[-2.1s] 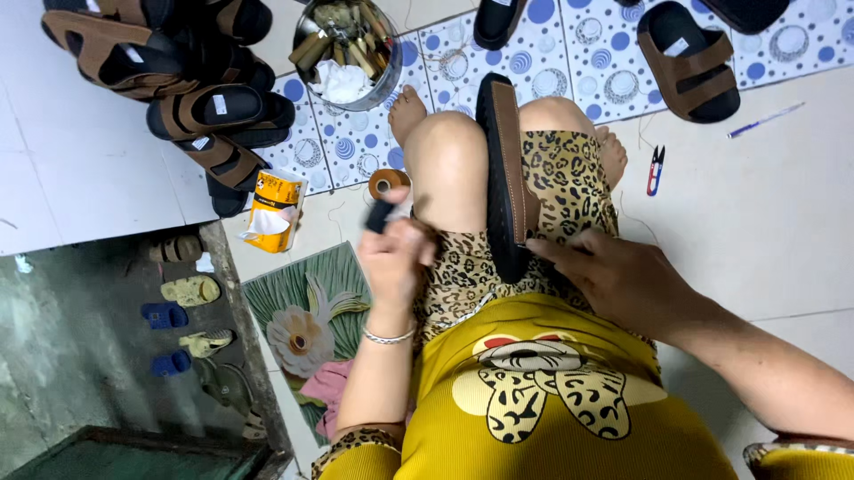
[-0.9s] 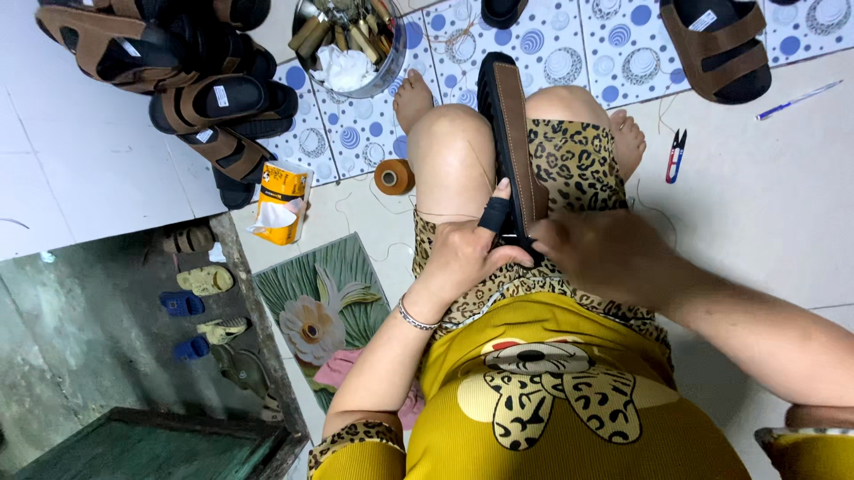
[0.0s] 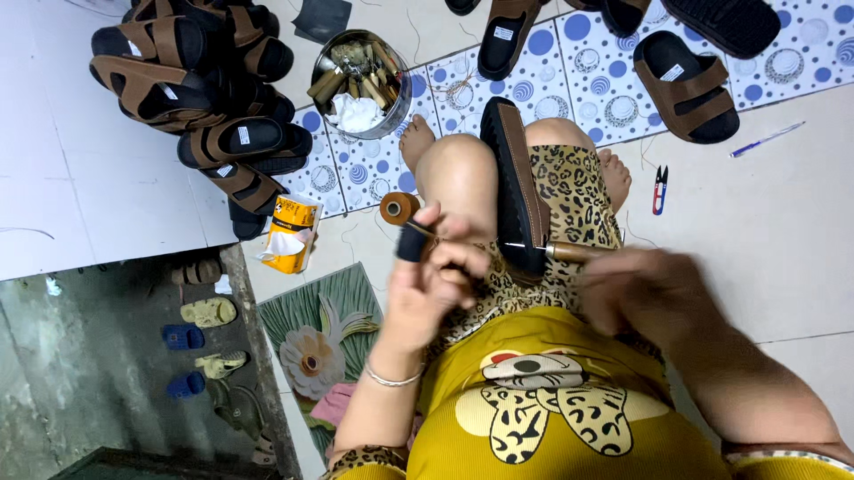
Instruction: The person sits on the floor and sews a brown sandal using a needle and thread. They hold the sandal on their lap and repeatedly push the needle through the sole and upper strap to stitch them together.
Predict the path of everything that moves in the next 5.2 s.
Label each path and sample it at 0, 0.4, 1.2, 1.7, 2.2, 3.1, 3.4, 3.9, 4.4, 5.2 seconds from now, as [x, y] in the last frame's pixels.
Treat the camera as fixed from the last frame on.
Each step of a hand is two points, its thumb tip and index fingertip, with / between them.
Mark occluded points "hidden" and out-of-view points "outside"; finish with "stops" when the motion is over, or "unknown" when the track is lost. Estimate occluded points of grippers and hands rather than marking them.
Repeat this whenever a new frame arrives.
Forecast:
brown sandal with black sole: [515, 187] [515, 187] [515, 187] [515, 187] [515, 187] [515, 187] [515, 187] [515, 187] [515, 187] [518, 170]
wooden-handled sewing awl: [571, 252] [577, 254] [589, 248] [581, 248] [582, 252] [594, 252] [615, 262] hidden hidden [585, 243]
orange-brown sewing thread: [460, 241] [476, 272] [501, 202] [495, 194] [515, 202] [519, 250] [483, 199] [474, 246] [529, 250] hidden
left hand: [464, 287]/[438, 219] [419, 316]/[423, 323] [491, 265]/[484, 251] [485, 261]/[469, 231] [516, 278]/[500, 248] [491, 270]/[503, 238] [443, 256]/[432, 227] [364, 252]/[358, 246] [523, 277]/[503, 210] [541, 277]/[514, 210]
right hand: [605, 284]/[584, 282] [774, 127]/[752, 98] [604, 269]/[566, 237] [602, 268]/[569, 245] [599, 271]/[554, 253] [662, 282]/[591, 248] [583, 264]/[575, 278] [690, 289]/[676, 288] [612, 267]/[584, 238] [596, 291]/[549, 253]

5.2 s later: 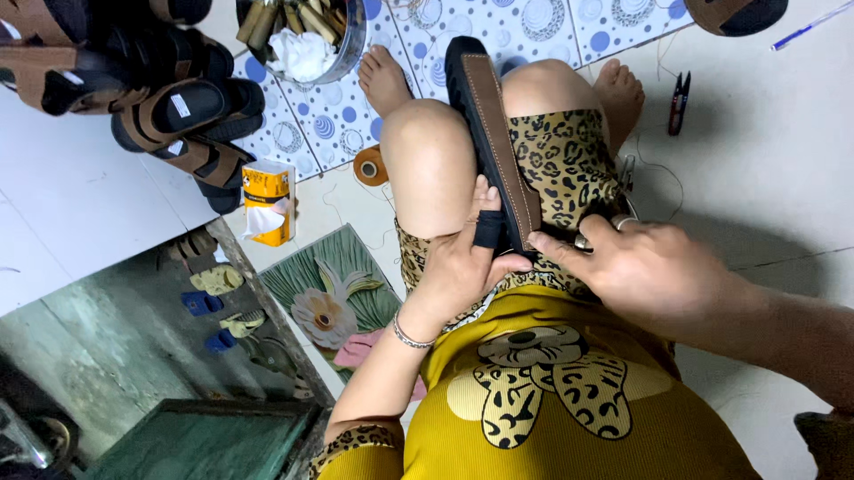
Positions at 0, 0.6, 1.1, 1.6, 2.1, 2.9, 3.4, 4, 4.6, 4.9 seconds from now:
brown sandal with black sole: [495, 147] [489, 148] [492, 164] stops
wooden-handled sewing awl: [580, 243] [545, 236] [542, 244] [699, 259] [610, 261] hidden hidden hidden [571, 240] [581, 241]
orange-brown sewing thread: hidden hidden [476, 273] [490, 245] [523, 259] [495, 249] [512, 265] [432, 226] hidden hidden
left hand: [532, 272]/[493, 202] [522, 280]/[483, 197] [475, 323]/[485, 318] [464, 267]/[455, 241] [543, 358]/[497, 362] [485, 269]/[487, 267] [395, 236]/[427, 227] [328, 158]/[345, 169] [511, 284]/[478, 202] [520, 278]/[485, 207]
right hand: [595, 282]/[540, 242] [561, 263]/[536, 248] [541, 265]/[544, 241] [681, 279]/[645, 220] [557, 272]/[561, 281] [516, 243]/[498, 225] [568, 307]/[552, 301] [555, 234]/[544, 243] [580, 276]/[533, 250] [597, 273]/[540, 248]

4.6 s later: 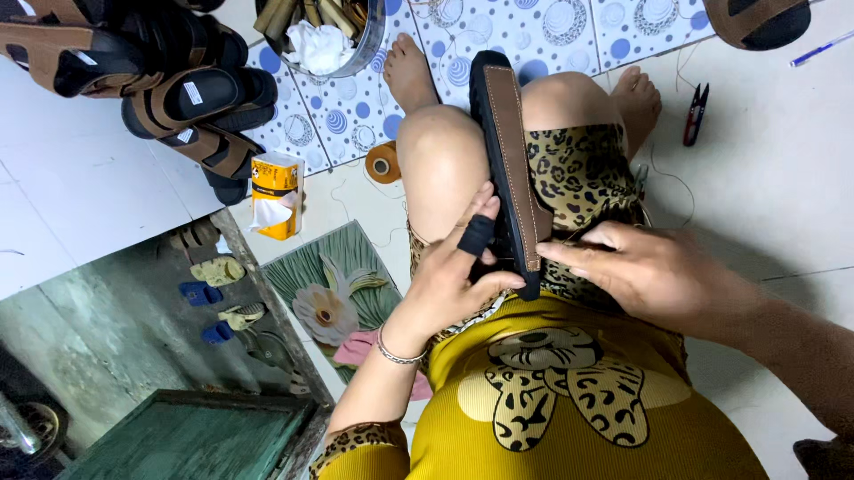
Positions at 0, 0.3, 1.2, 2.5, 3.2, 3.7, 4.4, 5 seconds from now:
wooden-handled sewing awl: [587, 247] [597, 249] [558, 252] hidden hidden [601, 230] [576, 232] [556, 240]
orange-brown sewing thread: hidden hidden [511, 254] [464, 235] [448, 225] [473, 241] [528, 243] [501, 263]
left hand: [526, 289]/[498, 206] [535, 283]/[505, 210] [494, 273]/[505, 262] [373, 234]/[381, 229] [322, 162]/[345, 184] [442, 235]/[424, 208] [534, 274]/[497, 207] [467, 277]/[477, 275]
right hand: [595, 283]/[548, 256] [612, 281]/[555, 254] [551, 267]/[552, 241] [737, 190]/[740, 162] [570, 208]/[577, 251] [601, 262]/[559, 235] [603, 257]/[550, 237] [548, 257]/[533, 217]

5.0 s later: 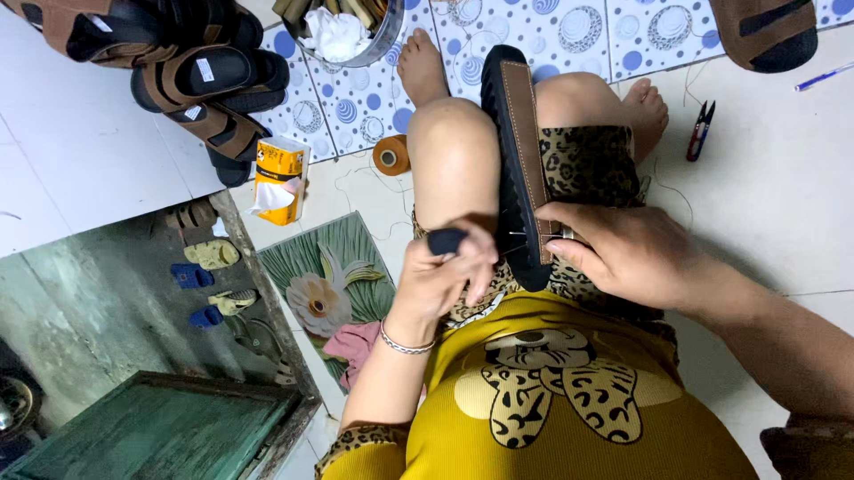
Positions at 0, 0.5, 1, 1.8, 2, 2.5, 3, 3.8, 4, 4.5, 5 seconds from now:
wooden-handled sewing awl: [560, 235] [587, 233] [620, 232] [622, 252] [623, 257] [624, 270] [594, 215] [625, 247] [585, 217] [590, 217] [594, 218]
orange-brown sewing thread: [507, 251] [513, 236] [494, 223] [531, 233] [496, 259] [457, 185] [446, 199] [503, 226] [513, 231] [456, 227] [471, 231]
left hand: [473, 263]/[483, 261] [458, 254]/[455, 237] [535, 281]/[535, 306] [486, 228]/[487, 239] [485, 303]/[457, 315] [293, 120]/[319, 122] [322, 119]/[335, 129] [494, 277]/[469, 216] [474, 236]/[432, 252] [290, 209]/[265, 205] [526, 277]/[500, 182]
right hand: [552, 250]/[539, 211] [612, 256]/[665, 273] [587, 243]/[601, 266] [704, 92]/[711, 78] [755, 150]/[749, 151] [576, 281]/[565, 276] [552, 219]/[534, 238] [579, 252]/[566, 261] [555, 214]/[557, 234] [650, 190]/[632, 153] [598, 246]/[549, 229]

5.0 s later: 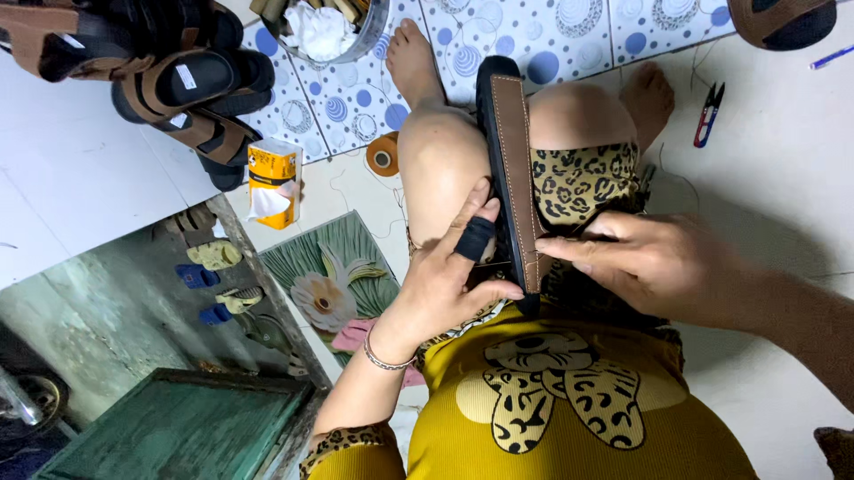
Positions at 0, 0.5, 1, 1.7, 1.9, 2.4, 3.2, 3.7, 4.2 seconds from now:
brown sandal with black sole: [510, 181] [508, 168] [520, 177] [513, 176] [512, 174] [525, 212] [517, 216] stops
wooden-handled sewing awl: [594, 239] [578, 239] [564, 248] [617, 267] [641, 269] hidden hidden hidden [590, 278]
orange-brown sewing thread: [466, 254] [483, 262] [503, 272] [537, 267] [545, 265] [563, 307] [489, 281] [459, 264] [500, 299]
left hand: [523, 302]/[494, 206] [535, 286]/[499, 204] [457, 298]/[470, 296] [566, 319]/[489, 217] [551, 291]/[485, 217] [544, 328]/[501, 258] [423, 260]/[442, 257] [360, 197]/[379, 203] [495, 314]/[478, 257]
right hand: [598, 267]/[547, 250] [603, 267]/[548, 246] [553, 273]/[545, 222] [584, 294]/[583, 302] [589, 313]/[590, 288] [577, 340]/[565, 331] [580, 322]/[560, 299] [565, 274]/[566, 309] [587, 312]/[551, 279]

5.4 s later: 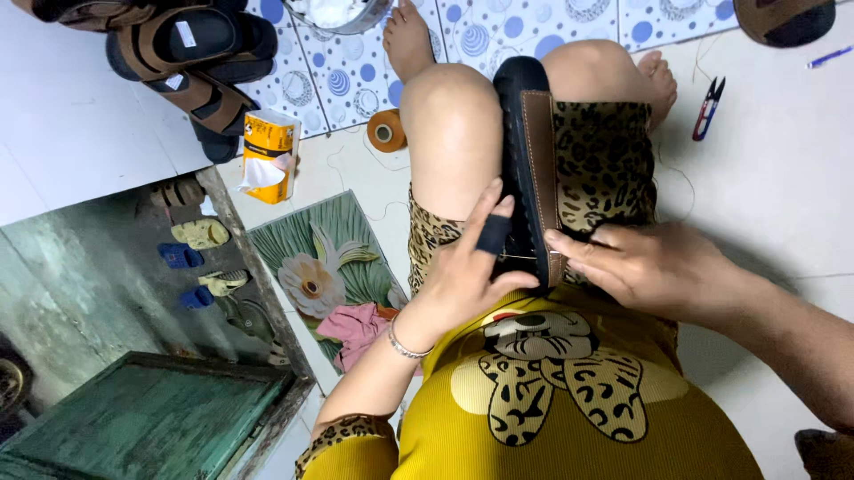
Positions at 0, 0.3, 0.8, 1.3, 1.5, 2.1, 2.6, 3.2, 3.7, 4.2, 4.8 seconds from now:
wooden-handled sewing awl: [587, 243] [589, 241] [560, 249] [636, 250] [667, 250] [644, 268] [641, 255] [622, 242] [653, 241] hidden hidden
orange-brown sewing thread: [518, 257] [518, 257] [512, 251] [564, 259] [550, 250] [537, 250] [526, 252] [512, 251] [511, 249] [510, 270] [447, 191]
left hand: [537, 289]/[507, 204] [538, 281]/[514, 203] [522, 283]/[503, 244] [517, 267]/[521, 254] [494, 246]/[490, 215] [507, 273]/[501, 244] [498, 269]/[490, 240] [498, 268]/[490, 238] [488, 268]/[476, 242] [454, 305]/[454, 324] [321, 89]/[342, 79]
right hand: [585, 274]/[551, 245] [602, 275]/[551, 246] [551, 267]/[544, 234] [641, 266]/[584, 239] [635, 275]/[613, 240] [595, 276]/[590, 278] [597, 249]/[592, 262] [587, 261]/[573, 260] [602, 267]/[579, 240] [824, 109]/[819, 100] [556, 248]/[549, 274]

